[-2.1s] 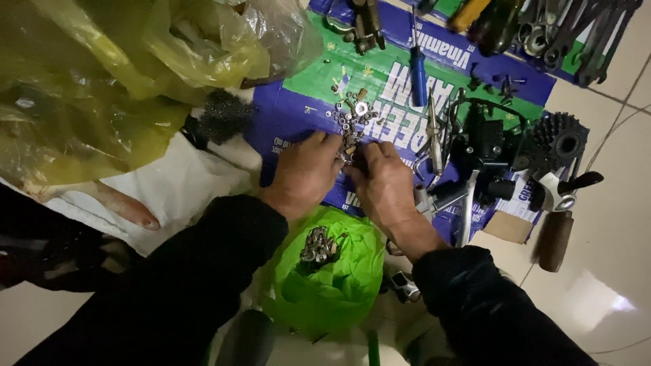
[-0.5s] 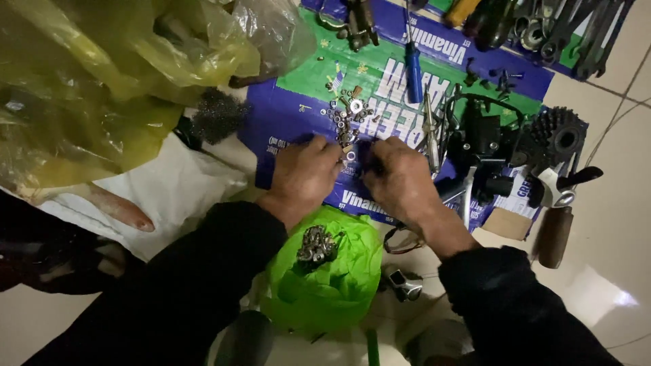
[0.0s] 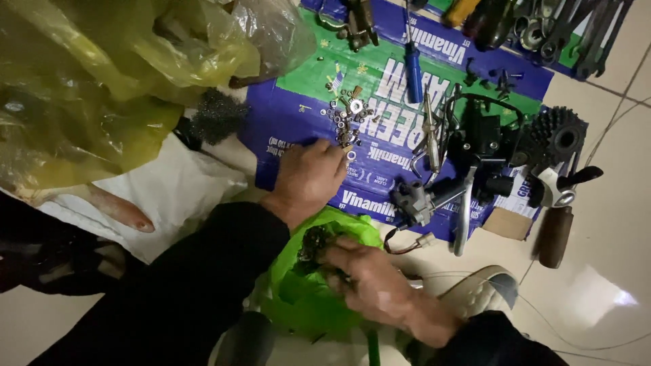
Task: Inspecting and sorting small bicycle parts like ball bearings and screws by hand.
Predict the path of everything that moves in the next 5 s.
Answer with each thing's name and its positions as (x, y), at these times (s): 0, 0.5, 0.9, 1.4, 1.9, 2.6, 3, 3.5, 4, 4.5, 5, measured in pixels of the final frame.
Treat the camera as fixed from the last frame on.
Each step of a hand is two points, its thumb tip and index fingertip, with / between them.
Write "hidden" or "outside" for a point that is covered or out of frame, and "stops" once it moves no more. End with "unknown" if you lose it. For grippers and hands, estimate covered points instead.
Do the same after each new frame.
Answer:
small metal screw with nut: hidden (364, 176) (366, 177) (363, 179) (361, 183) (369, 201) (364, 221) (360, 236) (364, 237) (363, 239) (364, 230)
left hand: (345, 157)/(335, 163) (359, 170)/(358, 168) (358, 170)/(364, 168) (357, 176)/(361, 177) (357, 183)/(358, 181) (363, 197)/(367, 192) (362, 223)/(364, 213) (354, 238)/(360, 231) (363, 239)/(366, 233) (365, 241)/(365, 229) (364, 230)/(362, 220)
right hand: (336, 278)/(322, 269) (362, 182)/(362, 171) (368, 180)/(368, 175) (366, 184)/(367, 179) (361, 190)/(364, 182) (372, 205)/(374, 194) (367, 226)/(371, 213) (368, 240)/(364, 230) (374, 238)/(370, 233) (365, 244)/(368, 231) (368, 235)/(367, 224)

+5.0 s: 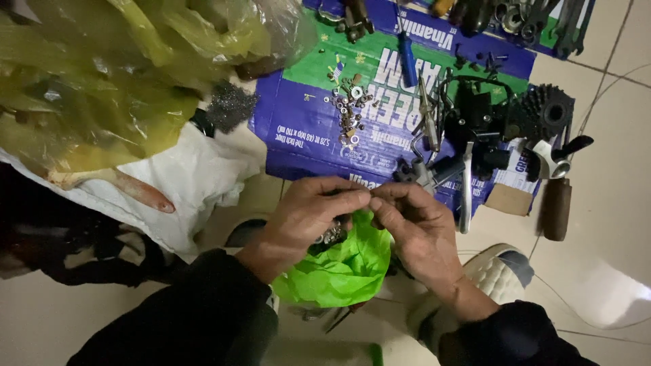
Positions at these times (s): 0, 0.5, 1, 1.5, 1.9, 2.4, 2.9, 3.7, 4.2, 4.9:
left hand: (370, 192)/(368, 190) (363, 196)/(365, 190) (369, 200)/(364, 194) (324, 246)/(336, 248) (343, 182)/(338, 178) (334, 131)/(334, 114) (329, 121)/(329, 88) (339, 122)/(342, 106) (328, 128)/(332, 97) (314, 125)/(316, 107)
right hand: (374, 200)/(373, 191) (373, 197)/(373, 187) (374, 201)/(372, 193) (362, 162)/(357, 151) (351, 154)/(352, 144) (351, 152)/(352, 144) (350, 157)/(353, 149) (377, 159)/(379, 132) (343, 145)/(357, 116) (330, 138)/(336, 95)

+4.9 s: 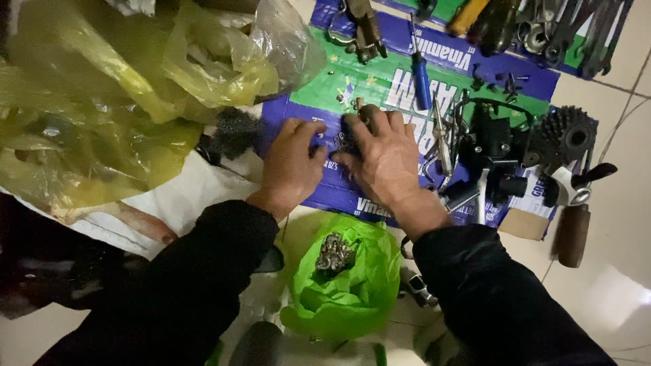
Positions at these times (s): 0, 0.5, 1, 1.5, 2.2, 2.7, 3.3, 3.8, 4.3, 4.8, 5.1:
left hand: (323, 147)/(324, 128) (317, 152)/(321, 139) (322, 150)/(323, 149) (325, 273)/(317, 279) (335, 242)/(330, 225) (340, 237)/(336, 232) (335, 217)/(335, 218) (346, 230)/(343, 227) (341, 163)/(346, 128) (338, 144)/(340, 142) (335, 146)/(337, 144)
right hand: (339, 160)/(346, 117) (343, 151)/(341, 151) (367, 151)/(364, 134) (341, 275)/(334, 277) (353, 170)/(358, 142) (376, 168)/(366, 151) (339, 288)/(338, 284) (357, 185)/(382, 154) (375, 165)/(377, 153) (355, 159)/(363, 141) (362, 163)/(365, 147)

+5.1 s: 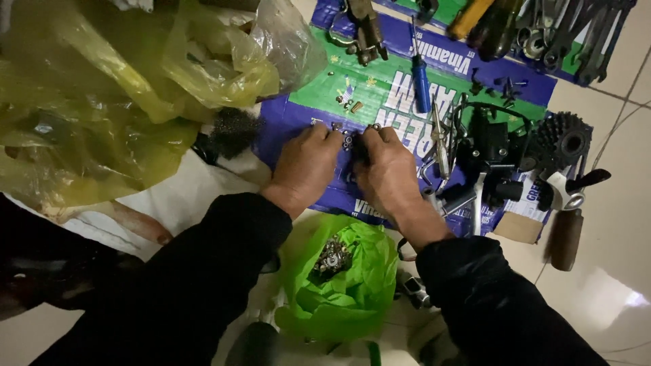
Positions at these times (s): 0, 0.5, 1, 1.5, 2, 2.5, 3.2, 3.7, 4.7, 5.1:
left hand: (333, 147)/(335, 144) (325, 148)/(327, 147) (348, 239)/(339, 240) (349, 209)/(344, 197) (351, 162)/(356, 131) (347, 146)/(346, 145) (341, 148)/(336, 140) (334, 144)/(334, 143) (330, 147)/(334, 133) (330, 149)/(333, 141)
right hand: (360, 164)/(363, 148) (371, 167)/(377, 157) (354, 280)/(323, 255) (355, 188)/(383, 157) (371, 179)/(374, 160) (372, 240)/(360, 228) (372, 190)/(385, 174) (380, 183)/(384, 178) (365, 171)/(372, 170) (375, 169)/(380, 163)

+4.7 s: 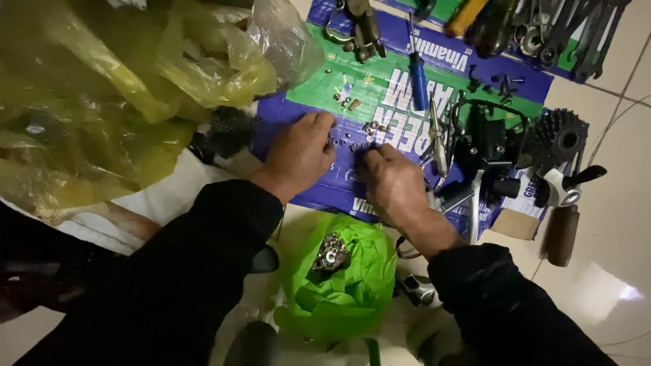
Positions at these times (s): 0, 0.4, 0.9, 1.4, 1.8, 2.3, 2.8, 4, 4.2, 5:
bunch of small nuts and washers: (366, 135) (366, 135) (366, 135) (366, 135) (366, 135) (366, 135) (370, 135) (327, 255) (333, 251) (333, 251)
left hand: (327, 144)/(331, 130) (327, 146)/(330, 138) (328, 144)/(330, 138) (329, 145)/(329, 144) (330, 147)/(324, 148) (341, 192)/(343, 192) (355, 271)/(345, 275) (338, 145)/(330, 150) (336, 149)/(330, 150) (350, 233)/(339, 243)
right hand: (362, 169)/(370, 167) (373, 166)/(378, 160) (363, 166)/(371, 161) (376, 167)/(376, 161) (331, 276)/(327, 277) (349, 154)/(381, 114) (370, 152)/(368, 128) (336, 279)/(325, 265) (361, 220)/(358, 217) (373, 225)/(365, 221)

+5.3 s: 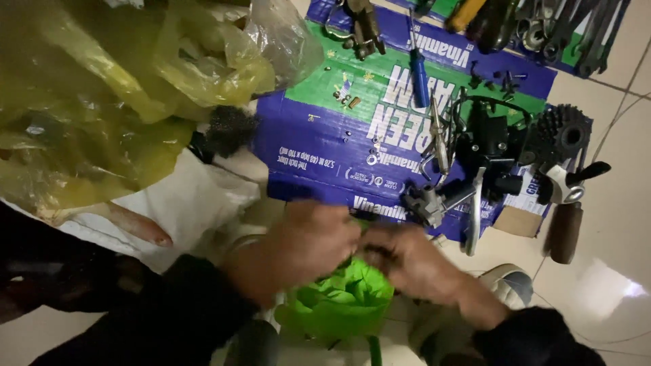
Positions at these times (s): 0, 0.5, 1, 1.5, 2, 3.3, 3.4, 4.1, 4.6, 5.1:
left hand: (346, 238)/(334, 249) (347, 150)/(352, 131) (342, 142)/(344, 143) (341, 256)/(343, 256) (330, 124)/(330, 96) (327, 96)/(336, 85) (329, 98)/(336, 88) (339, 220)/(344, 216) (333, 235)/(329, 244) (319, 252)/(316, 246)
right hand: (362, 260)/(348, 256) (367, 158)/(378, 139) (376, 157)/(377, 144) (352, 269)/(340, 263) (361, 133)/(364, 116) (340, 103)/(347, 97) (341, 105)/(347, 98) (344, 288)/(325, 264) (368, 250)/(358, 252) (372, 256)/(364, 224)

